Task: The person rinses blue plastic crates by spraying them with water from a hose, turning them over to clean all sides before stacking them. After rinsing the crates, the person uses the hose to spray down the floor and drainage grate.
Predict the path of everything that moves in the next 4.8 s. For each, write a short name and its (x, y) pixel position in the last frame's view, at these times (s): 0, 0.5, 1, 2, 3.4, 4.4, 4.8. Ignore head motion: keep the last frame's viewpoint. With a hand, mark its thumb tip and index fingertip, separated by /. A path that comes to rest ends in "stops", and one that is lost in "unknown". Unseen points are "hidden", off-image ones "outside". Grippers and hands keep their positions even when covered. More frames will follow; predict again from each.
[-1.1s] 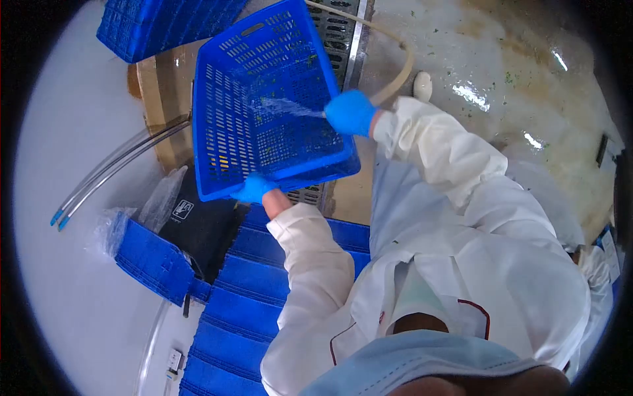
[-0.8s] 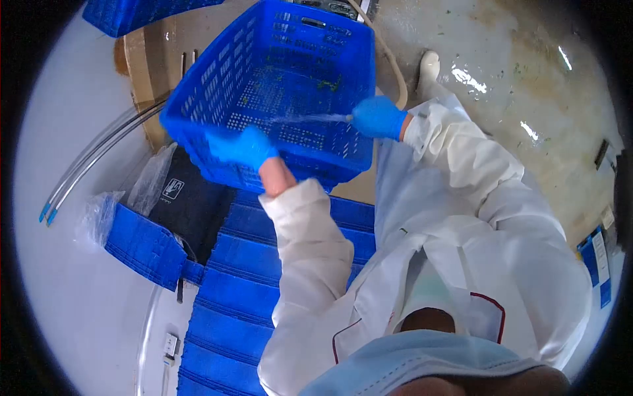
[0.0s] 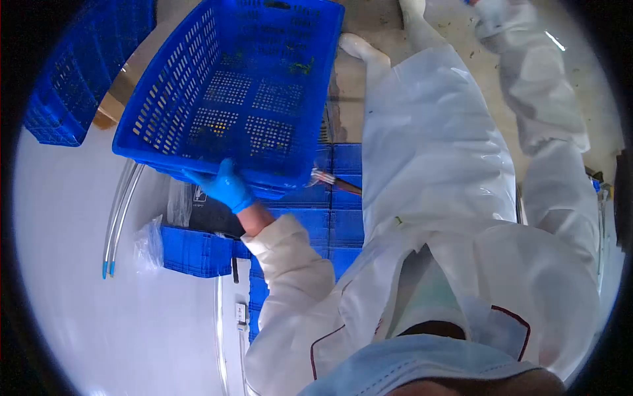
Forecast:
blue perforated plastic crate: (236, 112) (255, 75) outside (301, 4) (258, 16) (241, 32) (243, 37)
beige water hose: (389, 53) (427, 38) (464, 54) (448, 46) (391, 47) (353, 43) (351, 50)

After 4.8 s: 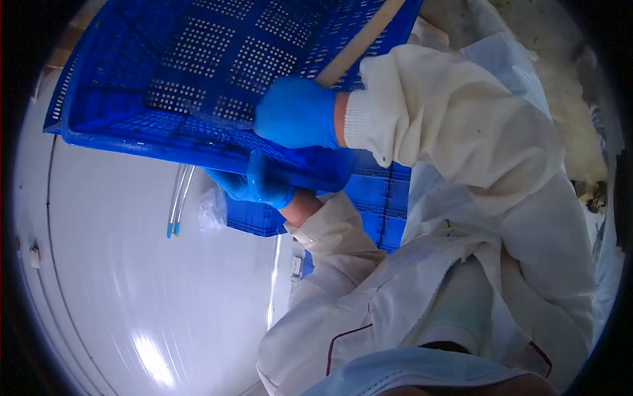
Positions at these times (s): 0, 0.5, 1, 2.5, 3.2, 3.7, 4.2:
beige water hose: (358, 46) (380, 66) (383, 62) (402, 42) (375, 46) (374, 46) (380, 48)
right hand: (277, 126)/(281, 123) (320, 136)/(320, 133) (322, 120)/(322, 120) (333, 82)/(332, 81) (299, 113)/(301, 112) (293, 117)/(294, 114) (300, 109)/(299, 107)

